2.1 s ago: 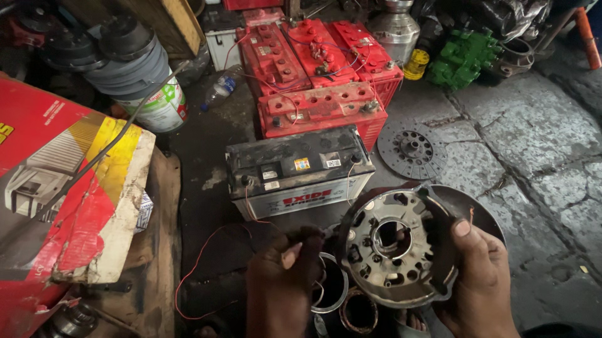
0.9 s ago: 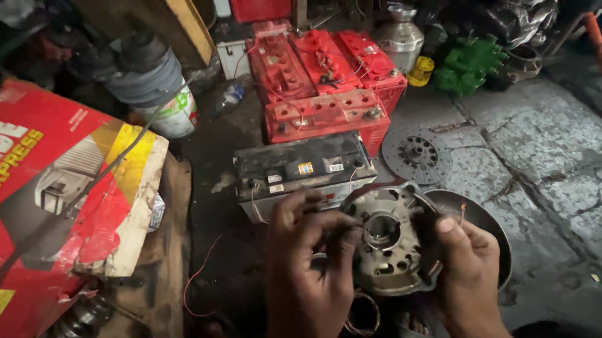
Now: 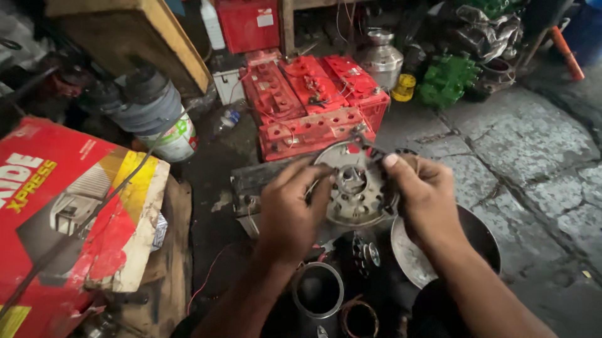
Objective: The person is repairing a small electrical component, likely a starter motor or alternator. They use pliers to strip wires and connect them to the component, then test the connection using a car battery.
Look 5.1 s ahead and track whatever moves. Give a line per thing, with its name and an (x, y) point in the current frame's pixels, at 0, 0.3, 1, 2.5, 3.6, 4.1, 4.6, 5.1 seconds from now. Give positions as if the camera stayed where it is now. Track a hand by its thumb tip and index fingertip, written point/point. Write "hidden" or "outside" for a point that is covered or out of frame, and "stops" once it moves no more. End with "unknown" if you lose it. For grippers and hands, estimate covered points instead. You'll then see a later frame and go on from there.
round metal alternator end housing: (353, 182) (352, 165) (349, 170) (344, 174) (333, 173) (331, 177) stops
long red test wire: (204, 281) (194, 272) (200, 273) (203, 275) (203, 279) (202, 286) stops
thin test wire with bare copper tip: (418, 167) (416, 147) hidden (410, 156) (399, 169) (397, 175) (394, 178) (393, 180)
left hand: (329, 179)/(327, 168) (326, 169)/(322, 154) (323, 169)/(318, 156) (320, 172)/(315, 160) (312, 171)/(310, 163) (319, 173)/(312, 169) (318, 172)/(311, 165) (316, 171)/(313, 161)
right hand: (391, 161)/(388, 182) (400, 145)/(392, 164) (395, 142)/(379, 155) (390, 152)/(375, 165) (369, 156)/(361, 164) (365, 163)/(359, 168) (360, 165)/(355, 167) (359, 168)/(354, 168)

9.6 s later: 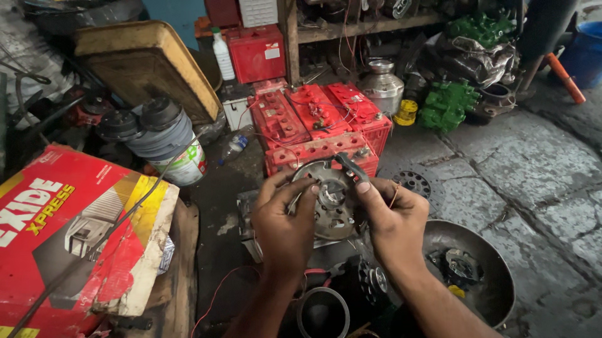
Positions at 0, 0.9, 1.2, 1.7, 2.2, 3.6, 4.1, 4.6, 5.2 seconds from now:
round metal alternator end housing: (330, 197) (342, 193) (347, 194) (349, 198) (344, 202) (337, 206) (337, 209) (341, 207) (339, 212)
long red test wire: (213, 300) (213, 309) (212, 315) stops
thin test wire with bare copper tip: (395, 195) (406, 187) (413, 188) (415, 192) (409, 196) (399, 209) (399, 212) (403, 213) (390, 229)
left hand: (312, 191)/(308, 182) (317, 193)/(315, 172) (320, 194)/(319, 177) (326, 198)/(323, 182) (324, 197)/(324, 190) (322, 201)/(318, 190) (320, 198)/(314, 186) (322, 199)/(317, 185) (320, 198)/(314, 189)
right hand: (364, 186)/(356, 189) (381, 175)/(371, 190) (387, 175)/(377, 192) (389, 178)/(379, 194) (383, 183)/(375, 204) (363, 200)/(364, 197) (361, 202)/(363, 200) (365, 202)/(366, 198) (350, 222)/(369, 207)

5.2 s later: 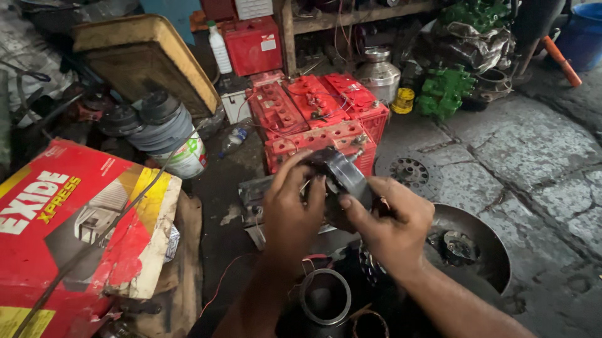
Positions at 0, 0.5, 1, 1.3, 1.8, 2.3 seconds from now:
round metal alternator end housing: (337, 190) (342, 196) (353, 196) (349, 195) stops
long red test wire: (217, 291) (210, 294) (205, 293) (204, 291) (208, 288) (210, 288)
thin test wire with bare copper tip: (386, 203) (401, 202) (416, 202) (410, 201) (408, 203) (403, 206)
left hand: (318, 177)/(312, 169) (324, 183)/(319, 176) (332, 184)/(325, 175) (328, 184)/(321, 175) (324, 183)/(317, 177) (326, 183)/(322, 174)
right hand: (347, 198)/(365, 184) (360, 206)/(373, 195) (385, 200)/(390, 189) (380, 200)/(386, 190) (378, 203)/(384, 190) (371, 208)/(382, 194)

